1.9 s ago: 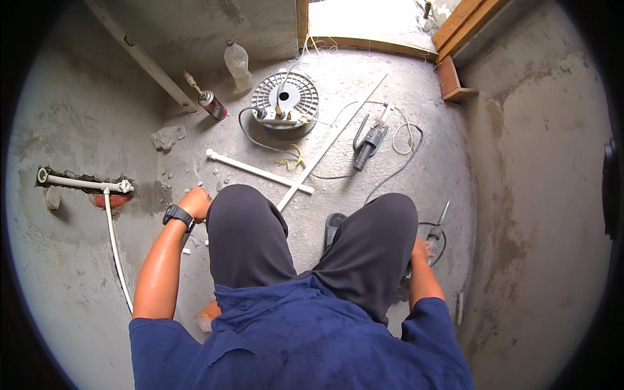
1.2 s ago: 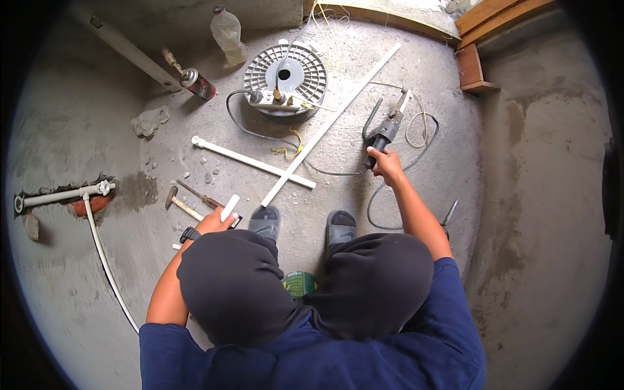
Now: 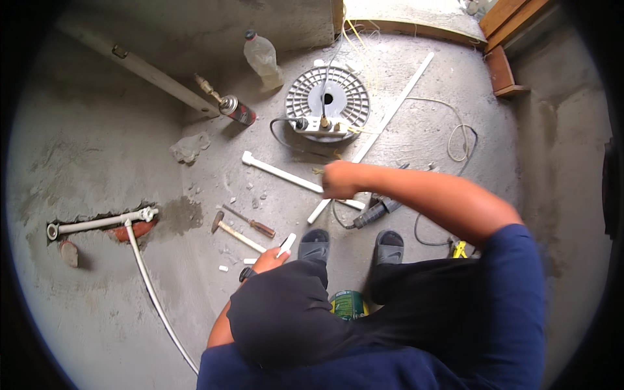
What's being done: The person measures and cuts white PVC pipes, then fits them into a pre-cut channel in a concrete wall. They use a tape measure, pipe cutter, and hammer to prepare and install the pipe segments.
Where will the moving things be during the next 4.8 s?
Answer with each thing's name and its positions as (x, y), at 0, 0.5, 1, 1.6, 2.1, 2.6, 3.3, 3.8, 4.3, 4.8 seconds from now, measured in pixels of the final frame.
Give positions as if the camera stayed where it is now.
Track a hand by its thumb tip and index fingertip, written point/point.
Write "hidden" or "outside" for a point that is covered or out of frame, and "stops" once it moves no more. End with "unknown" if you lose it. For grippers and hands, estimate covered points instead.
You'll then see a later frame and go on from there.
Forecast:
white pipe with elbow fitting: (301, 182) (299, 185) (284, 129) (524, 251) (488, 257) (476, 227) (390, 235) (380, 229) (380, 230) (381, 235)
straight white pipe: (286, 246) (277, 268) (259, 277) (181, 309) outside (500, 118) (408, 102) (434, 106) stops
left hand: (287, 253)/(283, 260) (279, 273)/(280, 277) (264, 256)/(263, 255) (400, 295)/(398, 248) (517, 222)/(525, 211) (513, 137)/(497, 130) (418, 121)/(414, 122) (441, 115)/(441, 117) (440, 122)/(440, 126) (441, 122)/(438, 123)
right hand: (326, 197)/(332, 193) (289, 184)/(291, 181) (293, 172)/(297, 152) (596, 217)/(571, 209) (530, 233)/(521, 217) (516, 201)/(508, 197) (432, 208)/(424, 208) (407, 188)/(405, 200) (401, 194)/(402, 200) (401, 200)/(402, 210)

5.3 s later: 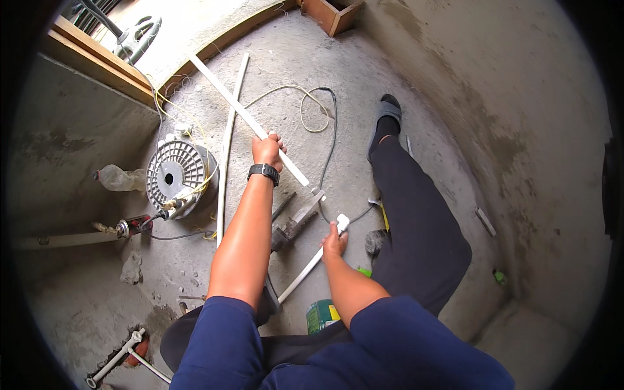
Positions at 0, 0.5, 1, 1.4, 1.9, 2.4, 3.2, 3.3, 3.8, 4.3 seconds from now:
white pipe with elbow fitting: (313, 262) (318, 233) (303, 254) (323, 259) (427, 117) (408, 148) (453, 19) (434, 52) (399, 149) (389, 154)
straight white pipe: (250, 120) (245, 120) (248, 125) (244, 124) (245, 125) (242, 130) (239, 123) (239, 121) (249, 132) (251, 125)
left hand: (274, 131)/(271, 132) (269, 132)/(267, 137) (272, 136)/(271, 143) (268, 137)/(268, 143) (268, 136)/(265, 142) (267, 138)/(269, 143) (253, 124)/(261, 134) (254, 126)/(262, 135) (264, 135)/(266, 142) (270, 133)/(272, 143)
right hand: (332, 224)/(334, 230) (367, 182)/(366, 190) (340, 203)/(330, 206) (347, 196)/(342, 198) (369, 167)/(356, 164) (340, 189)/(342, 193) (392, 121)/(401, 123) (374, 145)/(383, 145) (334, 197)/(337, 196) (327, 209)/(328, 207)

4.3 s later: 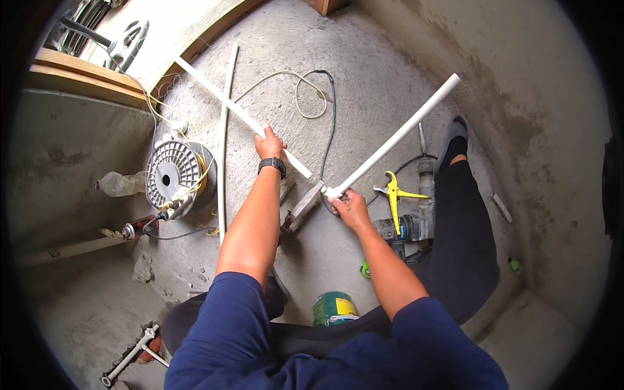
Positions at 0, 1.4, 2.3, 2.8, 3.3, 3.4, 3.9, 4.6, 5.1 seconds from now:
white pipe with elbow fitting: (395, 137) (393, 138) (397, 146) (399, 149) (395, 143) (395, 143) (393, 142) (387, 139) (382, 134)
left hand: (265, 123)/(268, 133) (267, 130)/(273, 140) (267, 133)/(277, 144) (271, 134)/(272, 147) (272, 130)/(277, 143) (272, 130)/(276, 143) (273, 133)/(275, 143) (274, 135)/(273, 146) (263, 134)/(269, 145)

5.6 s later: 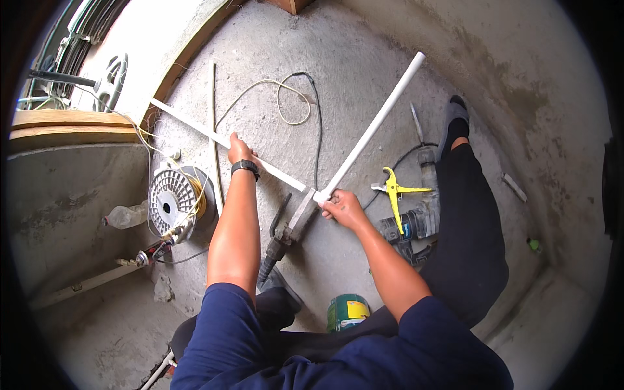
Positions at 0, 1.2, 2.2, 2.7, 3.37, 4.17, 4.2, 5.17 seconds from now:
white pipe with elbow fitting: (373, 128) (376, 129) (374, 129) (368, 124) (366, 136) (383, 130) (385, 131) (385, 139)
left hand: (232, 132)/(245, 142) (235, 135)/(241, 146) (250, 138)/(255, 150) (251, 145)/(258, 153) (252, 149)/(262, 157) (254, 149)/(261, 154) (255, 148)/(261, 154) (253, 142)/(265, 152)

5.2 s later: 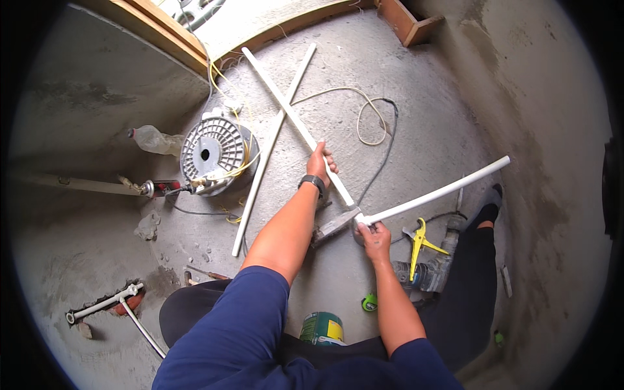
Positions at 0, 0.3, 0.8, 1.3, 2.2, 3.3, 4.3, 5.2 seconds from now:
white pipe with elbow fitting: (435, 194) (433, 190) (430, 192) (429, 194) (448, 171) (497, 121) hidden hidden
straight white pipe: (298, 125) (299, 123) (301, 124) (302, 125) (297, 116) (301, 64) hidden (182, 300)
left hand: (322, 138)/(327, 153) (322, 142)/(326, 154) (326, 140)/(325, 153) (323, 137)/(325, 153) (312, 129)/(316, 137) (314, 75)/(330, 82) unknown
right hand: (359, 224)/(361, 218) (360, 225)/(362, 221) (359, 224)/(358, 221) (359, 225)/(358, 222) (374, 209)/(374, 205) (386, 184)/(390, 176) unknown

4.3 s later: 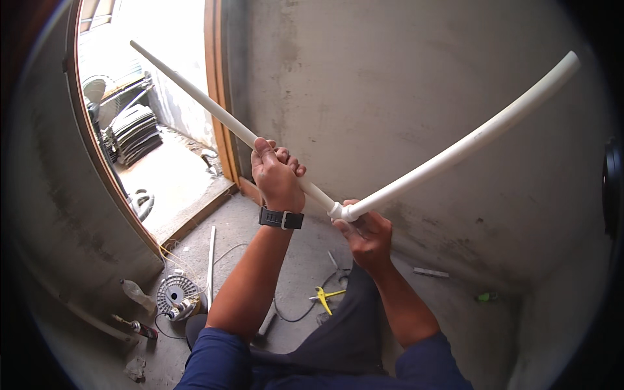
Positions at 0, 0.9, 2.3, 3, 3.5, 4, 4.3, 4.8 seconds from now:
white pipe with elbow fitting: (466, 146) (318, 145) (433, 243) (313, 215) (297, 184) (298, 182) (302, 185) (302, 190)
straight white pipe: (230, 121) (193, 276) (232, 354) (206, 306) (195, 290) (198, 287) stops
left hand: (256, 140)/(273, 143) (164, 277)/(167, 270) (206, 358)/(202, 348) (172, 304)/(176, 296) (173, 286)/(177, 280) (175, 284)/(180, 280) (174, 282)/(178, 278) (169, 281)/(173, 275)
right hand: (339, 223)/(345, 207) (323, 272)/(319, 262) (351, 336)/(344, 327) (317, 299)/(313, 298) (304, 284)/(303, 285) stops

